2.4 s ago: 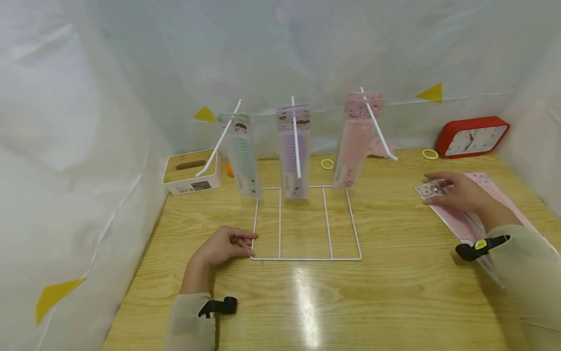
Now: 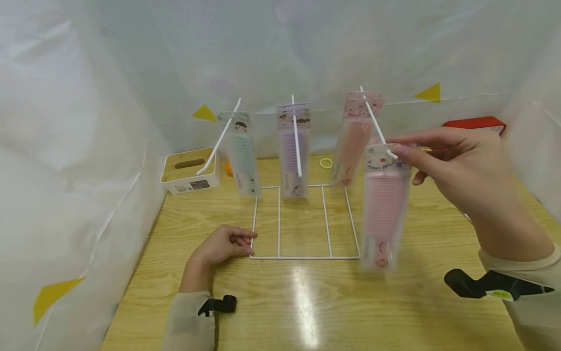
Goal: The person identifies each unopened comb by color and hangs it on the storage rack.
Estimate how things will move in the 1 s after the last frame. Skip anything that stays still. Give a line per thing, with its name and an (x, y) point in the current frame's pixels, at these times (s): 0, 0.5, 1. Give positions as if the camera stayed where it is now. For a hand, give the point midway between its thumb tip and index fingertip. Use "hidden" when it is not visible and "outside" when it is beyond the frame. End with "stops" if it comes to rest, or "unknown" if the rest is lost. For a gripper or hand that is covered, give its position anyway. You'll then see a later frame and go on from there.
pink comb in clear packet with white header: (384, 207) (362, 156) (354, 147)
right hand: (400, 148) (383, 117) (381, 105)

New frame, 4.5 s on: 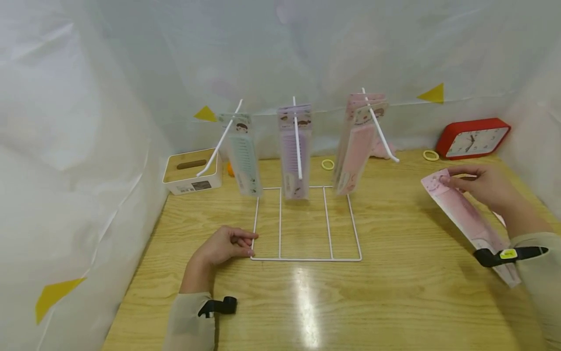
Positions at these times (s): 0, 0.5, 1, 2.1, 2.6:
pink comb in clear packet with pink header: (467, 221) (439, 231) (408, 223) (365, 170) (359, 154)
right hand: (443, 177) (453, 181) (437, 182) (394, 137) (387, 119)

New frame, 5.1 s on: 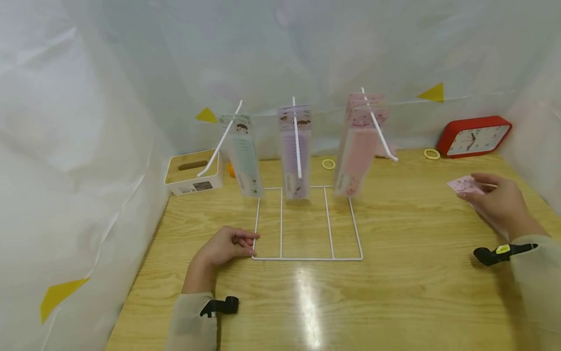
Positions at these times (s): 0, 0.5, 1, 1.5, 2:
pink comb in clear packet with pink header: (487, 214) (486, 216) (475, 232) (427, 219) (386, 205)
right hand: (468, 182) (465, 176) (471, 173) (461, 174) (417, 158)

